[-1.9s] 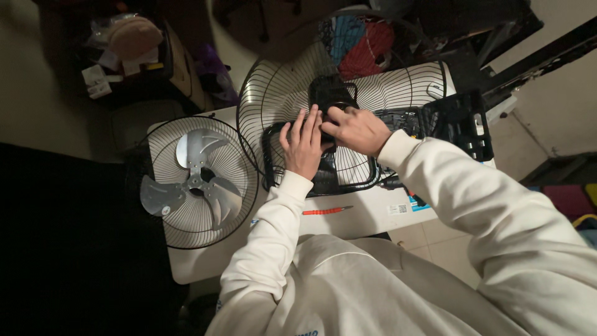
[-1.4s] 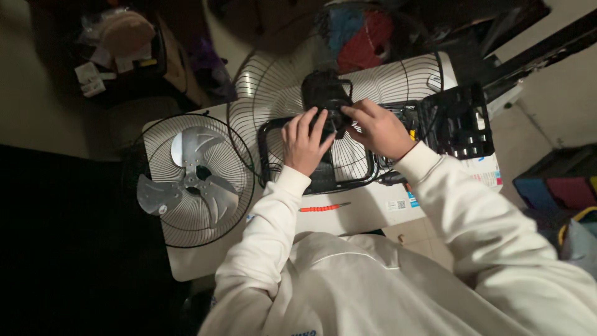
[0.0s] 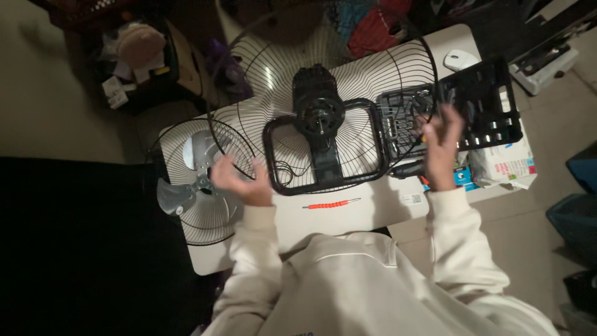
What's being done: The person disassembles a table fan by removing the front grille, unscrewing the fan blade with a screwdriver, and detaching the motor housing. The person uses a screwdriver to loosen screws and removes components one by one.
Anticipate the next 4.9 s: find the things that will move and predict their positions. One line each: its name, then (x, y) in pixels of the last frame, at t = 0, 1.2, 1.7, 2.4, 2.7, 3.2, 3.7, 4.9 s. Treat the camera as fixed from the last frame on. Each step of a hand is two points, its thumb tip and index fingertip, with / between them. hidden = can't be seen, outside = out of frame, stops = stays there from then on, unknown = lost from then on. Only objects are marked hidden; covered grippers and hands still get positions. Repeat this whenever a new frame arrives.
left hand: (254, 159)/(230, 157) (241, 156)/(260, 151) (245, 153)/(249, 141) (247, 149)/(244, 139) (248, 151)/(246, 141) (249, 150)/(250, 144) (247, 150)/(250, 145) (252, 158)/(258, 153)
right hand: (428, 126)/(445, 108) (413, 110)/(411, 102) (407, 105)/(418, 89) (364, 109)/(371, 85) (327, 111)/(332, 80) (327, 112)/(333, 83) (327, 108)/(334, 82) (332, 121)/(342, 107)

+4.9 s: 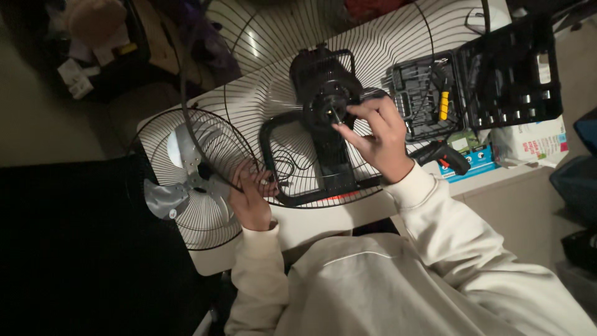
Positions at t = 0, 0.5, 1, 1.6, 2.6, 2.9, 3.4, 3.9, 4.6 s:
left hand: (242, 172)/(249, 161) (237, 166)/(244, 154) (237, 164)/(244, 153) (238, 164)/(246, 151) (297, 170)/(292, 157) (316, 153)/(314, 138) (320, 125)/(317, 98) (326, 117)/(328, 101) (323, 112)/(328, 103)
right hand: (339, 127)/(353, 110) (333, 114)/(347, 96) (337, 110)/(346, 90) (345, 139)/(327, 128) (334, 154)/(313, 137) (328, 153)/(311, 130) (300, 131)/(318, 122) (301, 128)/(319, 114) (317, 133)/(342, 109)

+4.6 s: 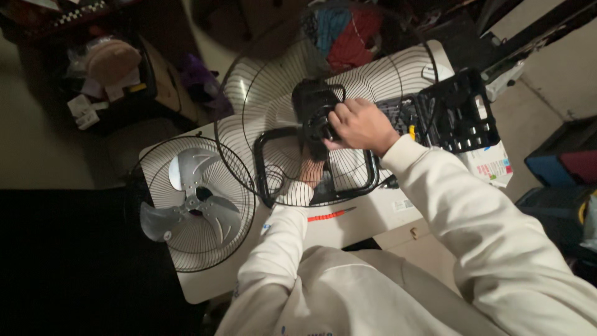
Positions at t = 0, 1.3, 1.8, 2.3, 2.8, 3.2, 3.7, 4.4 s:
left hand: (321, 136)/(324, 129) (328, 140)/(330, 136) (318, 138)/(327, 133) (243, 177)/(252, 152) (254, 176)/(252, 165) (247, 174)/(245, 161) (317, 170)/(307, 156) (341, 145)/(342, 124)
right hand: (324, 141)/(344, 121) (318, 127)/(342, 134) (320, 133)/(346, 132) (432, 108)/(427, 100) (423, 99)/(416, 95) (413, 110)/(406, 107) (418, 108)/(409, 103) (414, 115)/(407, 110)

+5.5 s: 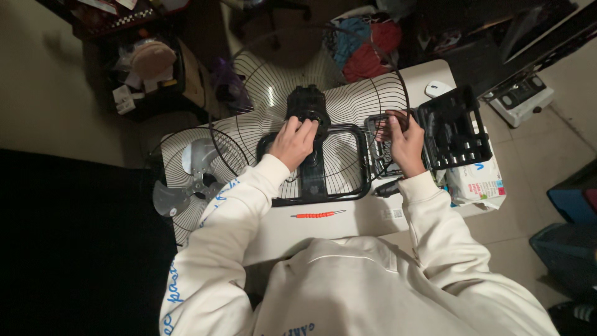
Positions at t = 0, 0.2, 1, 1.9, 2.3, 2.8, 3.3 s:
right hand: (393, 117)/(387, 113) (392, 117)/(388, 112) (391, 115)/(386, 109) (393, 116)/(386, 110) (391, 119)/(393, 108) (330, 147)/(327, 121) (322, 146)/(329, 120)

